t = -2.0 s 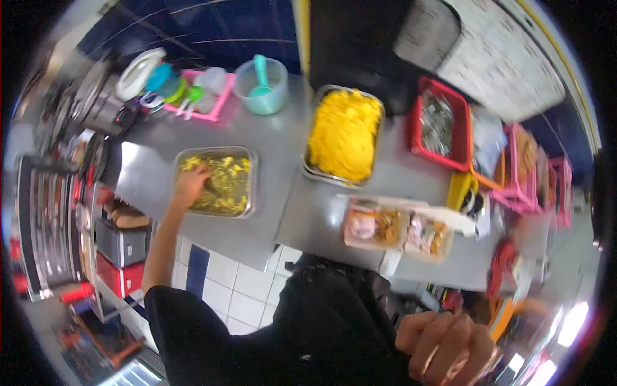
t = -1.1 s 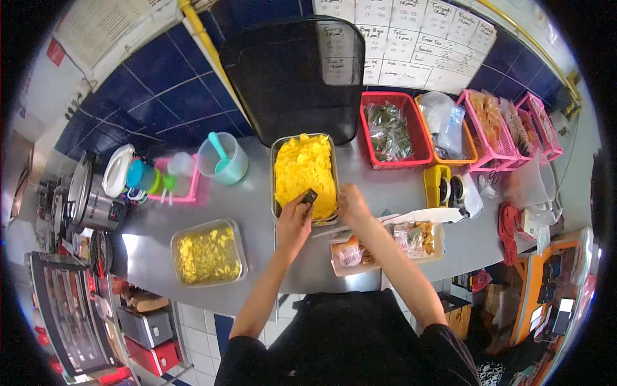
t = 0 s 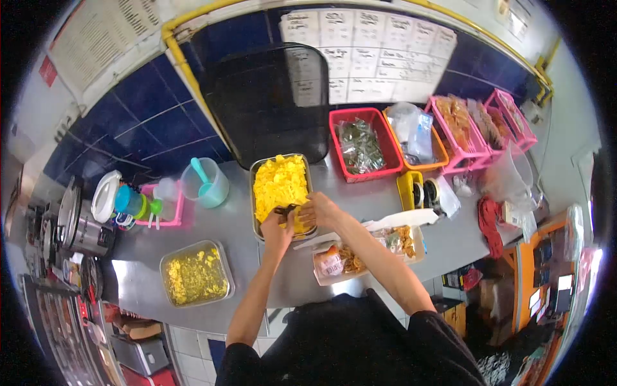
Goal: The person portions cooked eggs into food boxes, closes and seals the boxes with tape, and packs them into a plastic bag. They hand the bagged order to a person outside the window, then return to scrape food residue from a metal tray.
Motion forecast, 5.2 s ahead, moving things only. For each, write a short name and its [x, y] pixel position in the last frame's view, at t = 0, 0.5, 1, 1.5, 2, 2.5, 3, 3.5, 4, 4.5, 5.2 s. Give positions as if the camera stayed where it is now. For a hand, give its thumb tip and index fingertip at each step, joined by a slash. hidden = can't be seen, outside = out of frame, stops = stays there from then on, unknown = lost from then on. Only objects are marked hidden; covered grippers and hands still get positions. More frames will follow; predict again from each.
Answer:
black serving spoon: [284, 210] [264, 203] [285, 198] [412, 240] [419, 252] [295, 200] [309, 215] [302, 213] [278, 207] [263, 203] [335, 254]
left hand: [294, 211]/[289, 210] [272, 200]/[271, 201] [282, 190]/[286, 189] [414, 246]/[410, 242] [418, 260]/[418, 258] [297, 207]/[291, 203] [307, 225]/[312, 215] [309, 213]/[305, 211] [286, 206]/[284, 209] [265, 199]/[266, 200] [339, 261]/[334, 257]
right hand: [304, 193]/[299, 205] [299, 198]/[298, 200] [359, 234]/[361, 222] [434, 258]/[432, 256] [426, 257]/[425, 255] [363, 229]/[352, 226] [318, 190]/[312, 202] [321, 201]/[322, 209] [315, 186]/[309, 194] [316, 181]/[307, 179] [375, 275]/[370, 276]

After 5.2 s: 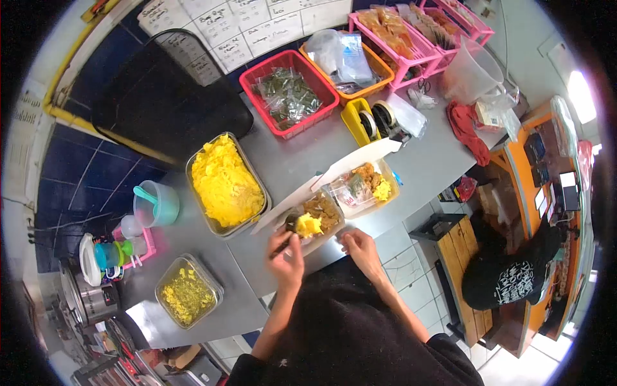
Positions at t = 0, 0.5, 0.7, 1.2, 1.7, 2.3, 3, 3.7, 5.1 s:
black serving spoon: [290, 228] [311, 237] [308, 234] [243, 204] [250, 199] stops
white paper receipt: hidden hidden hidden hidden hidden hidden [355, 207] [382, 289] [379, 222]
left hand: [296, 235]/[290, 232] [313, 247]/[310, 247] [312, 244]/[308, 241] [241, 199]/[235, 201] [223, 260]/[218, 251] [342, 335]/[344, 336] [355, 205]/[349, 199] [387, 288]/[379, 276] [361, 211]/[360, 211]
right hand: [347, 232]/[343, 234] [335, 238]/[332, 235] [338, 240]/[334, 237] [391, 259]/[386, 258] [402, 326]/[397, 328] [418, 320]/[414, 320] [387, 300]/[398, 299] [385, 288]/[383, 286] [381, 224]/[378, 204]

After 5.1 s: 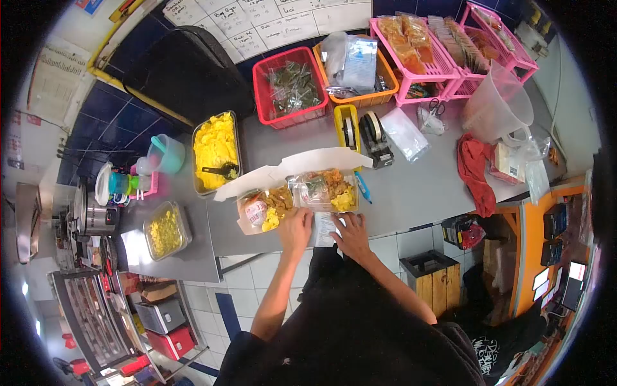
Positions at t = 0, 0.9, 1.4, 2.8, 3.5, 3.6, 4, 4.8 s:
blue highlighter: [362, 186] [363, 187] [345, 232] [316, 228] [312, 230] [311, 229] [301, 232] [303, 235]
left hand: [310, 212]/[309, 212] [314, 230]/[313, 227] [343, 235]/[344, 232] [326, 220]/[322, 221] [318, 222]/[315, 224] [320, 222]/[317, 224] [310, 222]/[307, 224] [311, 226]/[309, 228]
right hand: [332, 233]/[334, 212] [366, 200]/[373, 191] [356, 237]/[361, 229] [337, 234]/[337, 213] stops

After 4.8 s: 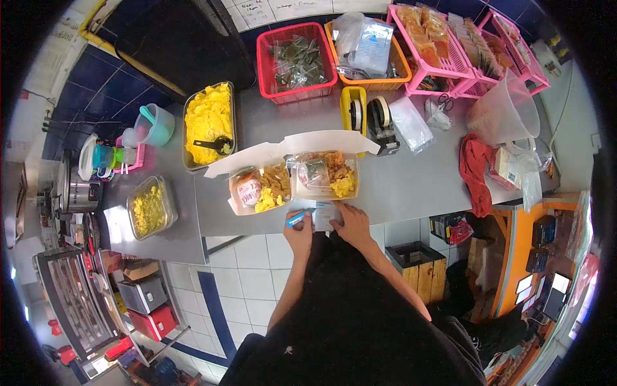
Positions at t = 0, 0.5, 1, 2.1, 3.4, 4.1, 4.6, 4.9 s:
blue highlighter: [298, 218] [307, 221] [300, 225] [296, 228] [298, 231] [296, 233] [306, 235] [293, 234]
left hand: [308, 210]/[305, 212] [318, 213]/[315, 213] [310, 216]/[307, 217] [307, 219]/[303, 220] [307, 223]/[304, 224] [308, 224]/[304, 224] [317, 228]/[312, 228] [303, 227]/[299, 228]

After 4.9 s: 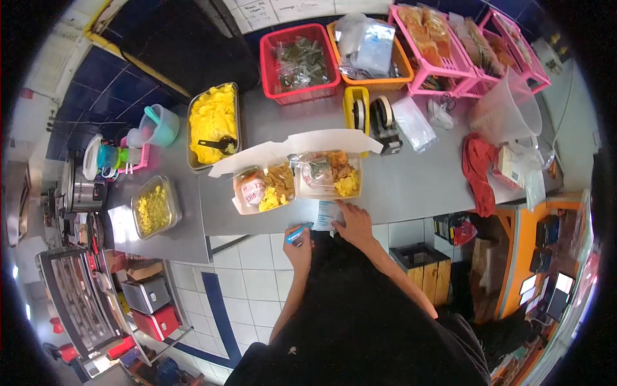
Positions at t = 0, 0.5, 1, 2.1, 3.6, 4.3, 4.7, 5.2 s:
paper food box: [264, 186] [264, 186] [264, 186] [264, 186] [233, 187] [217, 195] stops
blue highlighter: [297, 233] [247, 228] [179, 177] [341, 247] [405, 175] stops
highlighter cap: hidden [270, 134] [275, 139] [353, 255] hidden hidden hidden hidden
left hand: [307, 226]/[303, 227] [240, 215]/[240, 215] [165, 155]/[171, 158] [344, 260]/[339, 256] [226, 202]/[230, 208] [317, 168]/[299, 152] [310, 161]/[295, 169] [304, 165]/[296, 170]
right hand: [334, 221]/[339, 197] [317, 131]/[318, 126] [293, 147]/[280, 141] [359, 236]/[350, 246] [222, 206]/[218, 193] [337, 170]/[354, 161] [343, 160]/[369, 146] [348, 166]/[364, 159]

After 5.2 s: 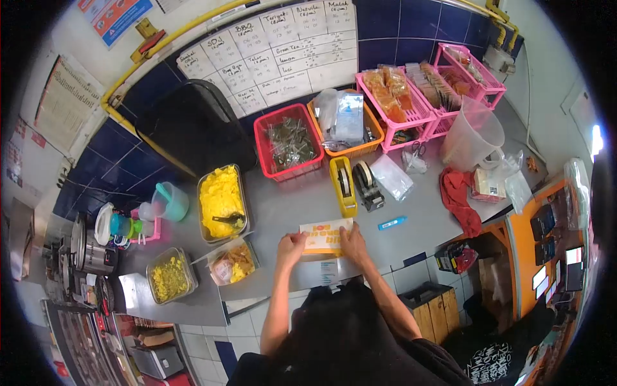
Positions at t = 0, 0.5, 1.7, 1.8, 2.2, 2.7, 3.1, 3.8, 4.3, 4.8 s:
left hand: [304, 231]/[298, 236] [304, 232]/[298, 235] [302, 235]/[295, 241] [304, 237]/[296, 242] [306, 238]/[297, 237] [317, 263]/[314, 240] [314, 260]/[314, 239] [315, 259]/[315, 247] [315, 259]/[320, 242] [311, 258]/[319, 243]
right hand: [341, 226]/[354, 218] [339, 225]/[355, 217] [335, 228]/[350, 219] [335, 228]/[351, 218] [335, 229]/[351, 219] [335, 259]/[328, 234] [336, 257]/[328, 230] [344, 254]/[336, 237] [347, 252]/[347, 243] [319, 277]/[310, 264]

